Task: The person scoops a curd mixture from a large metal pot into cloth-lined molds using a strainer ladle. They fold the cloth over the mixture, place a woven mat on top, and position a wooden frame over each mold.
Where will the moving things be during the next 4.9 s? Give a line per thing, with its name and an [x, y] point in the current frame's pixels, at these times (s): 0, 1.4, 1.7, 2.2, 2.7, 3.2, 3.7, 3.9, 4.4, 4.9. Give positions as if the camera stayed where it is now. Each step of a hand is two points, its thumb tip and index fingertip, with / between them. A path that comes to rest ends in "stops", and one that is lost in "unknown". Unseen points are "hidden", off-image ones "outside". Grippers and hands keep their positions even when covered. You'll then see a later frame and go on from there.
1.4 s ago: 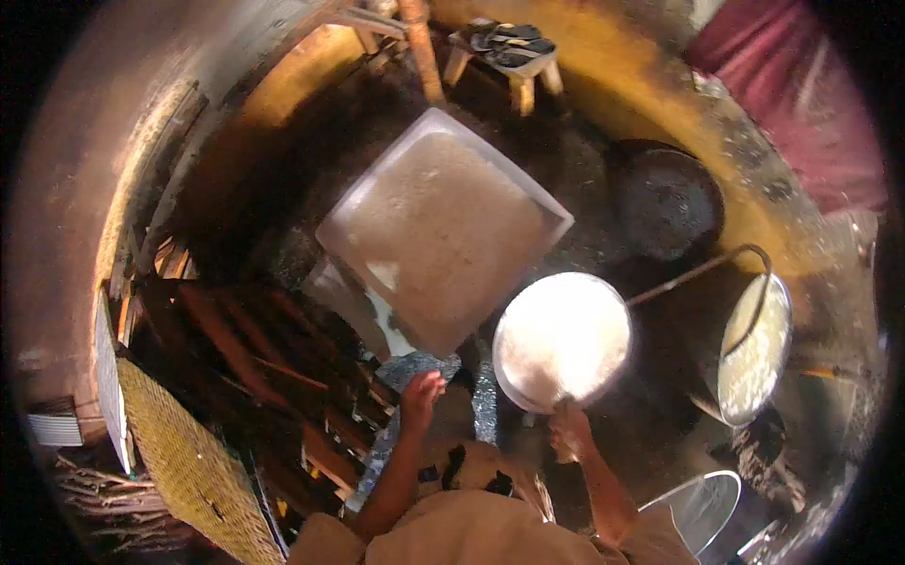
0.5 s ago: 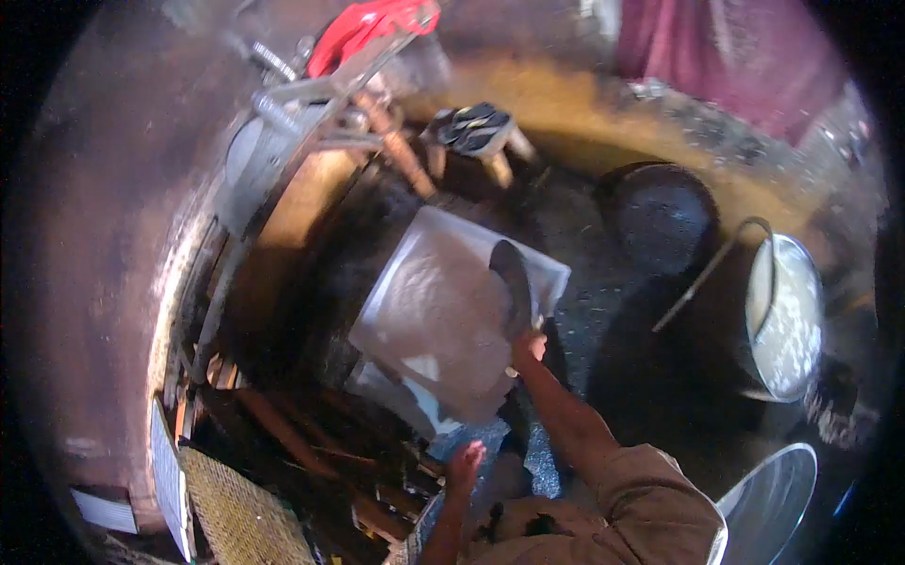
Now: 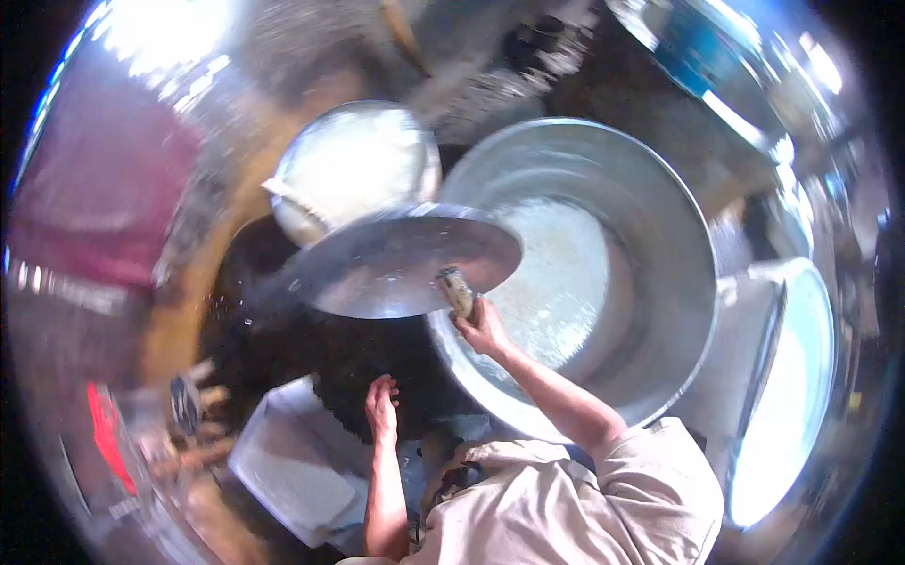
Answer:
round metal ladle with wooden handle: [403, 263] [590, 242] [510, 270] [304, 445] [302, 469] [239, 438] [485, 293] [574, 268] [524, 337] [522, 343]
left hand: [383, 383]/[389, 379] [420, 320]/[428, 326] [375, 410]/[378, 402] [329, 539]/[332, 534] [358, 548]/[362, 542] [324, 529]/[325, 523] [401, 365]/[408, 364] [411, 338]/[410, 344] [401, 344]/[392, 354] [411, 343]/[412, 355]
right hand: [454, 316]/[469, 317] [608, 299]/[610, 304] [589, 317]/[593, 318] [341, 465]/[342, 454] [341, 473]/[332, 472] [270, 445]/[272, 430] [547, 323]/[550, 322] [613, 306]/[614, 301] [569, 349]/[563, 336] [569, 349]/[575, 356]

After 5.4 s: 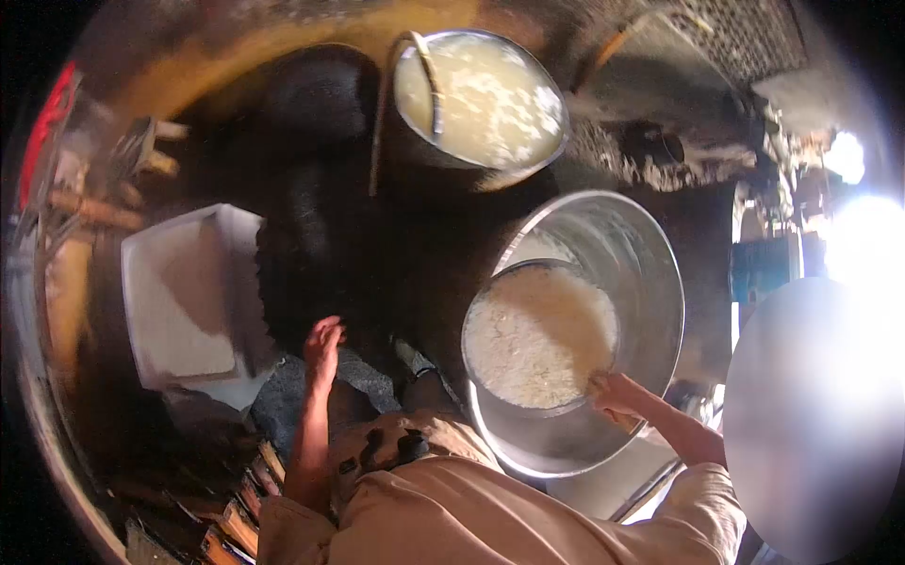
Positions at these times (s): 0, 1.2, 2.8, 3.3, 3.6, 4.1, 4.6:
round metal ladle with wooden handle: [540, 336] [187, 293] [531, 325] [573, 311] [574, 303] [244, 292] [173, 311]
left hand: [335, 328]/[337, 321] [206, 419]/[211, 414] [473, 273]/[447, 272] [488, 280]/[477, 280] [338, 338]/[339, 327] [187, 419]/[191, 414] [206, 443]/[212, 439]
right hand: [599, 408]/[590, 391] [219, 342]/[219, 336] [524, 358]/[522, 361] [583, 375]/[584, 378] [626, 383]/[631, 383] [294, 355]/[290, 342] [210, 362]/[204, 356]

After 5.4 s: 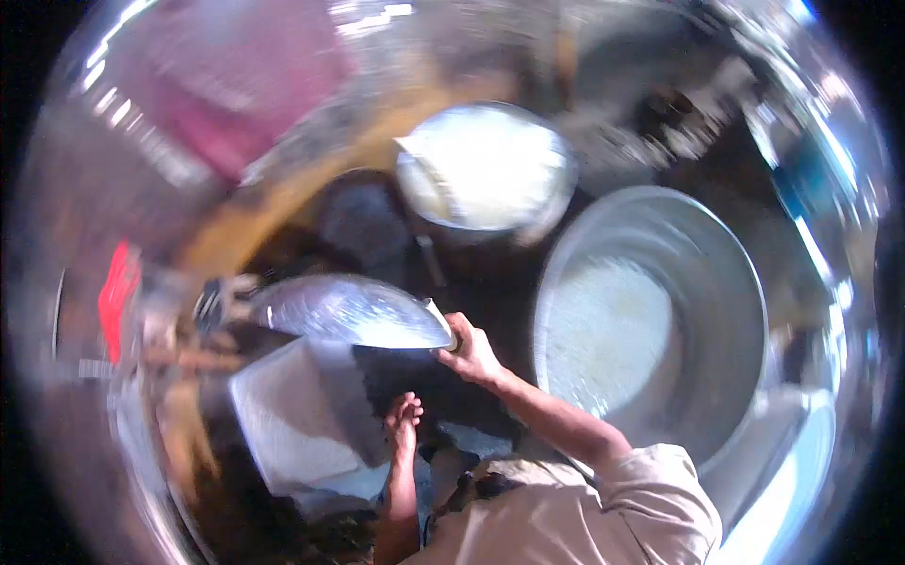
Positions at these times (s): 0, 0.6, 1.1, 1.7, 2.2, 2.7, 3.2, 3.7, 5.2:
round metal ladle with wooden handle: [351, 312] [654, 296] [582, 298] [619, 302] [409, 382] [318, 420] [306, 413] [340, 299] [655, 282]
left hand: [409, 402]/[412, 396] [495, 351]/[482, 357] [498, 353]/[486, 364] [482, 356]/[485, 350] [325, 481]/[333, 474] [345, 508]/[351, 504] [326, 503]/[329, 498] [405, 411]/[410, 406] [534, 324]/[526, 327]
right hand: [440, 348]/[445, 325] [654, 335]/[654, 339] [590, 340]/[589, 331] [670, 356]/[667, 356] [462, 431]/[460, 414] [358, 452]/[358, 448] [334, 432]/[335, 421] [430, 339]/[436, 316] [665, 345]/[666, 345]

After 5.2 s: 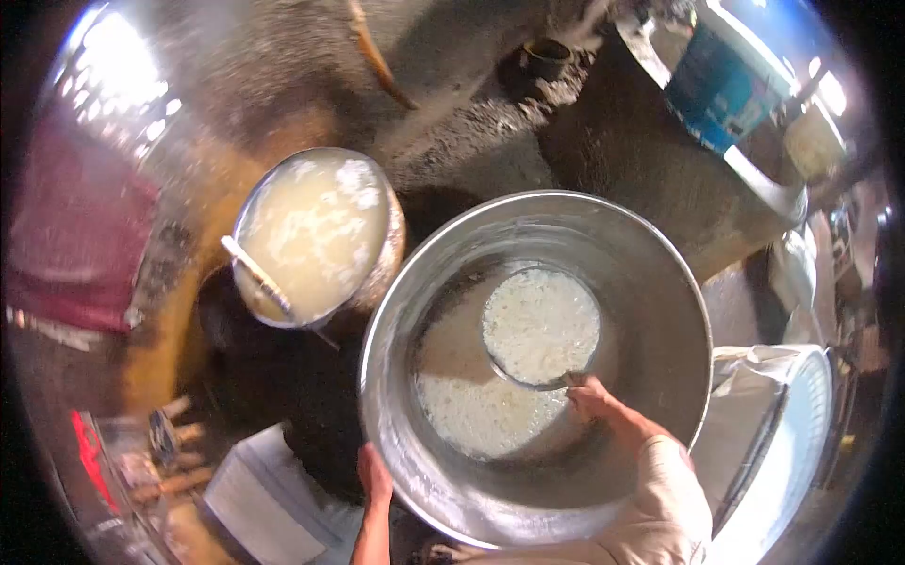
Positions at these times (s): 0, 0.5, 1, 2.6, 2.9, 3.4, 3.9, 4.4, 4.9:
round metal ladle with wooden handle: [540, 326] [318, 480] [267, 520] [524, 370] [598, 346] [548, 418] [485, 459] [312, 494] [250, 515]
left hand: [367, 450]/[370, 446] [292, 555]/[293, 547] outside [363, 473]/[377, 468] [373, 460]/[374, 456] [363, 471]/[362, 467] [364, 476]/[366, 469] outside/[296, 563] outside
right hand: [567, 398]/[569, 397] [383, 535]/[383, 519] [296, 534]/[296, 528] [577, 416]/[577, 407] [639, 371]/[644, 365] [585, 416]/[586, 413] [556, 500]/[560, 497] [377, 547]/[373, 532] [280, 542]/[285, 531]

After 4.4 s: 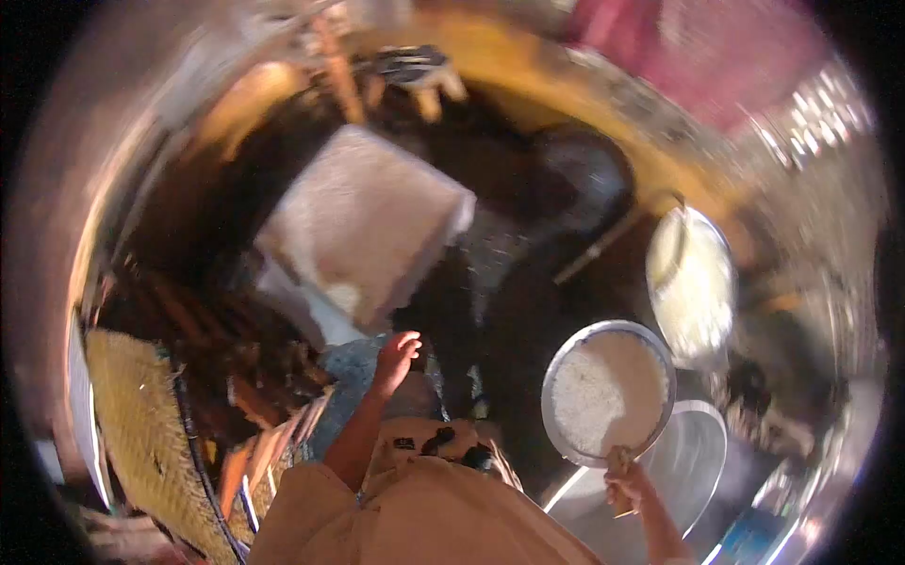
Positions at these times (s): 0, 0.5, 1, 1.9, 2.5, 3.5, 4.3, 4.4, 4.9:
round metal ladle with wooden handle: [608, 394] [404, 224] [374, 220] [603, 315] [649, 397] hidden hidden hidden hidden
white lining cloth: [362, 226] [362, 226] [362, 226] [362, 226] [362, 226] [362, 232] [349, 199] [343, 187] [334, 201]
left hand: [420, 341]/[422, 336] [333, 326]/[339, 325] [307, 320]/[315, 319] [399, 354]/[405, 353] [440, 319]/[439, 318] [407, 324]/[412, 323] [365, 355]/[365, 355] [342, 361]/[339, 363] [281, 293]/[274, 291]
right hand: [607, 471]/[609, 460] [394, 279]/[404, 279] [384, 277]/[386, 263] [646, 347]/[652, 318] [642, 368]/[646, 352] [472, 246]/[472, 245] [485, 164]/[489, 157] [493, 134]/[493, 133] [423, 112]/[421, 109]

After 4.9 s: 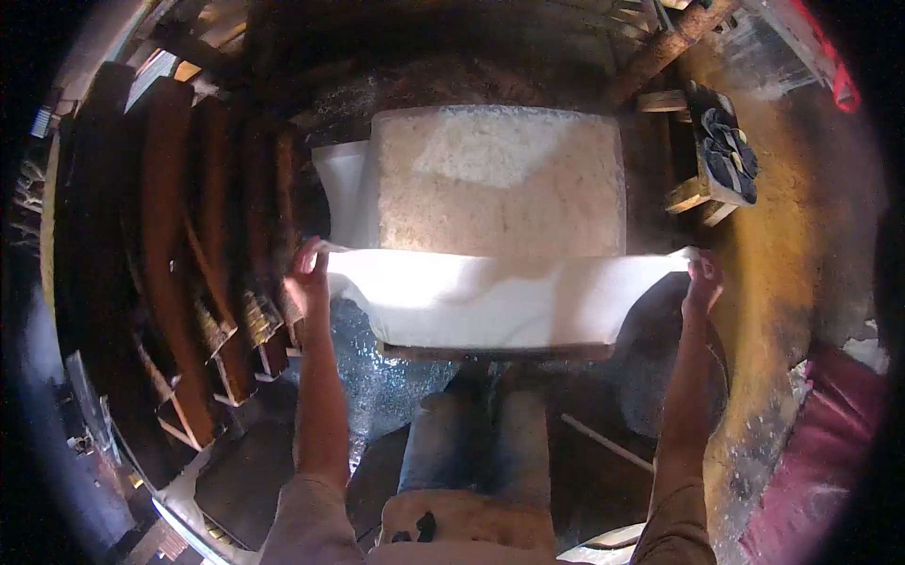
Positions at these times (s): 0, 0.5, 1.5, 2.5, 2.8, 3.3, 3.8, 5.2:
white lining cloth: [498, 240] [503, 207] [510, 158] [531, 105] [508, 179] [478, 226] outside outside
woven bamboo mat: [51, 212] [51, 212] [51, 212] [51, 212] [51, 212] [51, 212] [51, 212] [501, 234]
left hand: [324, 254]/[317, 242] [361, 200]/[358, 199] [426, 97]/[424, 97] [312, 175]/[303, 174] [329, 297]/[330, 298] [365, 336]/[353, 326] [274, 464]/[276, 458] [399, 345]/[395, 334]
right hand: [697, 259]/[699, 253] [651, 205]/[651, 199] [580, 96]/[578, 98] [680, 239]/[681, 229] [649, 314]/[649, 312] [615, 344]/[623, 344] [138, 483]/[144, 460] [592, 348]/[601, 333]

